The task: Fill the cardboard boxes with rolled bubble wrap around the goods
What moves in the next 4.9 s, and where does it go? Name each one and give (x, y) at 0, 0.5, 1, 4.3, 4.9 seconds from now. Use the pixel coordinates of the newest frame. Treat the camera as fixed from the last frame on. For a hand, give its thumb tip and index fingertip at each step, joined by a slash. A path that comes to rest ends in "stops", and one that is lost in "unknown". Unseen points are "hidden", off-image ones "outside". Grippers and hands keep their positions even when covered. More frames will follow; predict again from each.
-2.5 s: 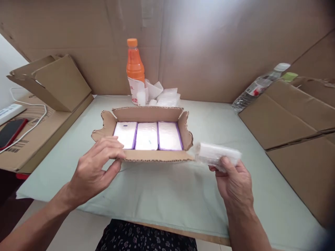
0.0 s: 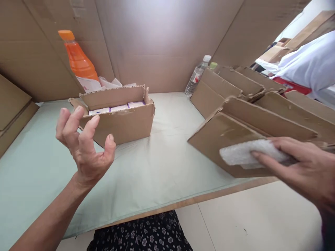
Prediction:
rolled bubble wrap wad: (251, 153) (159, 243) (158, 162) hidden hidden
cardboard box of red snack bags: (249, 136) (135, 197) (82, 206) outside outside
left hand: (114, 137)/(104, 118) (79, 202)/(85, 164) (78, 229)/(99, 200) unknown
right hand: (256, 150)/(258, 151) (178, 235)/(168, 240) (162, 168)/(165, 173) (77, 178)/(68, 179) (149, 130)/(152, 118)

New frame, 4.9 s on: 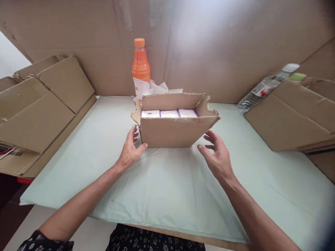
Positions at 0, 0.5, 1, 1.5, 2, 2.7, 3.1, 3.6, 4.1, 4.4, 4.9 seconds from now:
cardboard box of purple-edged tissue packs: (173, 122) (156, 141) (116, 145) (115, 145) (117, 140) (174, 111) (169, 109) stops
short bubble wrap sheet: hidden (175, 106) (175, 106) (205, 134) (238, 162) (238, 162) (238, 162) (204, 163) (168, 184) (168, 182) (166, 184)
left hand: (147, 143)/(138, 126) (133, 171)/(123, 159) (114, 169)/(102, 162) (114, 169)/(103, 164) (111, 167)/(103, 160) (152, 136)/(149, 124) (147, 135)/(137, 122) (163, 174)/(159, 159) (136, 180)/(137, 167) (152, 180)/(159, 166) (147, 148)/(141, 131)
right hand: (198, 144)/(203, 131) (185, 170)/(185, 153) (181, 126)/(178, 122) (212, 138)/(212, 138) (178, 165)/(176, 146) (190, 131)/(191, 127) (203, 149)/(203, 142) (206, 173)/(195, 170) (186, 179)/(177, 173) (162, 188)/(153, 181) (201, 151)/(199, 139)

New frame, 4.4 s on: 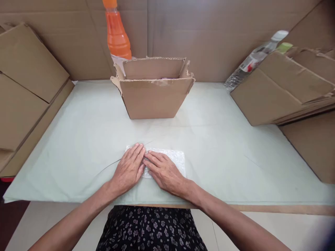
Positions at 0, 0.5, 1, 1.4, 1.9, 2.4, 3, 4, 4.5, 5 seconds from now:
cardboard box of purple-edged tissue packs: (152, 89) (152, 89) (161, 97) stops
short bubble wrap sheet: (156, 162) (155, 164) (155, 164) (152, 165) (154, 165) (159, 166) (163, 164) (166, 65) (166, 84) (164, 84)
left hand: (142, 163)/(148, 149) (133, 132)/(127, 115) (139, 125)/(132, 108) (141, 166)/(148, 158) (122, 164)/(120, 162) (128, 168)/(130, 159) (137, 166)/(141, 163) (134, 74)/(140, 74) (140, 92)/(131, 88) (139, 75)/(144, 79)
right hand: (151, 168)/(142, 163) (188, 131)/(186, 119) (181, 123)/(184, 110) (166, 163)/(157, 159) (181, 163)/(182, 158) (184, 165)/(183, 149) (187, 168)/(182, 152) (199, 62)/(198, 67) (193, 85)/(194, 86) (187, 67)/(184, 68)

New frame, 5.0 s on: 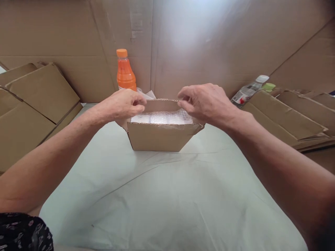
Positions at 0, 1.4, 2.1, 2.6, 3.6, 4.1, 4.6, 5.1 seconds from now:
cardboard box of purple-edged tissue packs: (160, 129) (211, 149) (148, 154) (83, 130) (69, 97) (73, 101) stops
short bubble wrap sheet: (161, 118) (205, 147) (147, 151) (84, 128) (65, 91) hidden hidden hidden
cardboard box with white carton: (275, 116) (275, 116) (275, 116) (275, 116) (275, 116) (275, 116) (275, 116) (283, 128)
left hand: (139, 110)/(143, 112) (159, 165)/(158, 147) (118, 192)/(113, 175) (93, 175)/(77, 158) (91, 126)/(83, 120) (90, 129)/(84, 122) (136, 155)/(134, 147) (159, 168)/(159, 160)
right hand: (182, 105)/(180, 105) (214, 171)/(217, 165) (172, 162)/(174, 153) (103, 163)/(113, 134) (86, 123)/(92, 115) (93, 143)/(96, 134) (142, 167)/(140, 161) (298, 127)/(308, 126)

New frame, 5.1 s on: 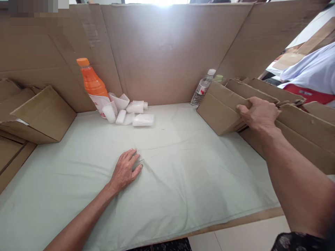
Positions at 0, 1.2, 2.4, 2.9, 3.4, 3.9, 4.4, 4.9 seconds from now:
cardboard box with white carton: (225, 108) (138, 148) (97, 141) (101, 142) (104, 132) stops
long bubble wrap strip: (143, 121) hidden (176, 149) (175, 150) (175, 150) (171, 152) (169, 145) (168, 140)
left hand: (139, 163)/(140, 156) (114, 165)/(114, 156) (84, 159)/(80, 154) (85, 157)/(84, 153) (98, 158)/(87, 148) (98, 159)/(89, 151) stops
right hand: (237, 106)/(243, 104) (170, 154)/(165, 151) (183, 134)/(184, 138) (138, 172)/(137, 153) (145, 148)/(141, 144) (176, 153)/(178, 143) (182, 138)/(182, 125) (171, 137)/(168, 129)

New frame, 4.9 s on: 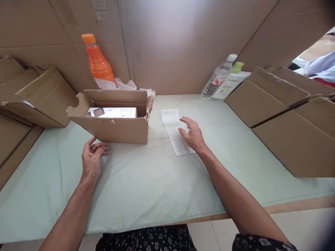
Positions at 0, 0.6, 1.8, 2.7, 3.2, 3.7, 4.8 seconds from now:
long bubble wrap strip: (176, 132) (174, 123) (169, 147) (168, 150) (167, 149) stops
left hand: (105, 146)/(97, 138) (104, 146)/(97, 137) (157, 181)/(157, 160) (154, 171)/(155, 158) (153, 171)/(154, 159) (157, 178)/(161, 168) (154, 173)/(159, 172)
right hand: (179, 129)/(177, 120) (176, 97)/(179, 85) (167, 179)/(158, 174) (173, 167)/(171, 158) (169, 179)/(167, 174) (168, 177)/(163, 174) (171, 174)/(166, 172)

